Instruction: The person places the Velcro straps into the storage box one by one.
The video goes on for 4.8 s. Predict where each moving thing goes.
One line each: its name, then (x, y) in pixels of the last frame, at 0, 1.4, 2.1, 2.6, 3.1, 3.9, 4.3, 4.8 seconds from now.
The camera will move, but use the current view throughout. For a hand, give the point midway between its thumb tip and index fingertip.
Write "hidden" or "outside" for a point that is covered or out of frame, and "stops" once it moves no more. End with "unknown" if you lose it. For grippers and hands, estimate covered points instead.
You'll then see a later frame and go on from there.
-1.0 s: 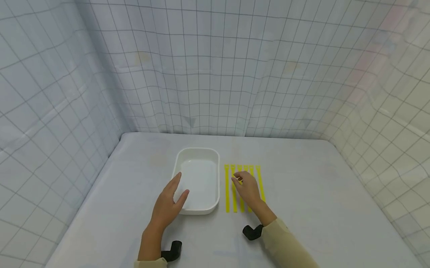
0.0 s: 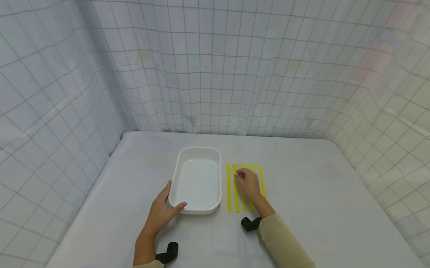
right hand: (228, 173) (222, 164) (222, 167) (223, 166) (224, 165) (227, 162) (227, 161) (230, 160)

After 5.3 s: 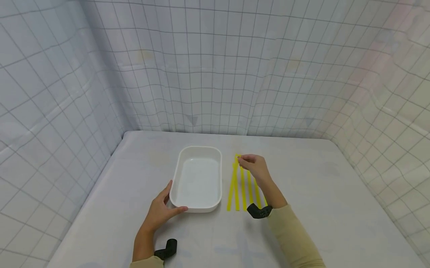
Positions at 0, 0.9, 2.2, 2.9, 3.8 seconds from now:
yellow Velcro strap: (232, 182) (236, 171) (197, 166) (190, 178) (188, 180)
right hand: (232, 158) (236, 147) (197, 146) (189, 155) (190, 157)

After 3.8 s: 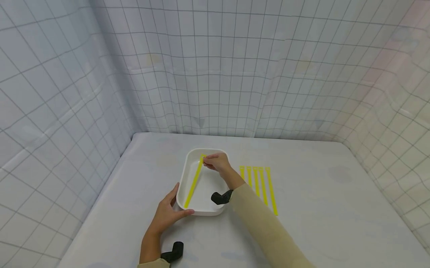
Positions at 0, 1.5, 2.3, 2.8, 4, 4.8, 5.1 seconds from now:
right hand: (197, 159) (190, 166) (195, 160) (209, 151) (239, 161) (238, 164) (237, 166)

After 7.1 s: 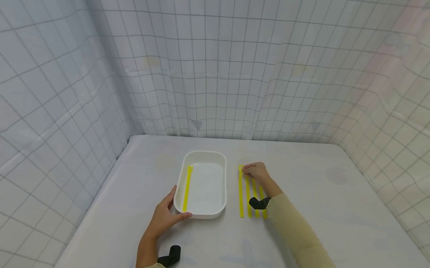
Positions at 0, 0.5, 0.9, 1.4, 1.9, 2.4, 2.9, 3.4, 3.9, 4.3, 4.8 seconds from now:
yellow Velcro strap: (241, 191) (241, 190) (241, 189) (243, 189) (245, 188) (246, 188) (248, 188) (247, 172) (227, 170) (212, 178) (201, 184)
right hand: (236, 169) (238, 168) (238, 166) (242, 165) (245, 165) (247, 165) (249, 165) (251, 150) (231, 148) (214, 155) (200, 164)

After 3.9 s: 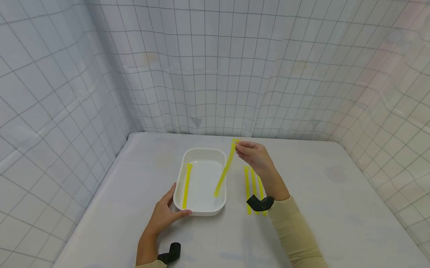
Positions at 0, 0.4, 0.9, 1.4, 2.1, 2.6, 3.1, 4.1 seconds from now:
yellow Velcro strap: (226, 168) (212, 176) (201, 182) (198, 182) (195, 184) (193, 184) stops
right hand: (231, 146) (214, 153) (200, 161) (197, 160) (192, 163) (191, 162) (190, 164) (190, 168)

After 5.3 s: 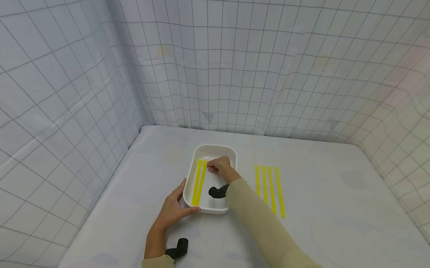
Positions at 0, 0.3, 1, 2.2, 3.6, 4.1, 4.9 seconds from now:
right hand: (201, 164) (201, 164) (205, 156) (243, 158) (252, 165) stops

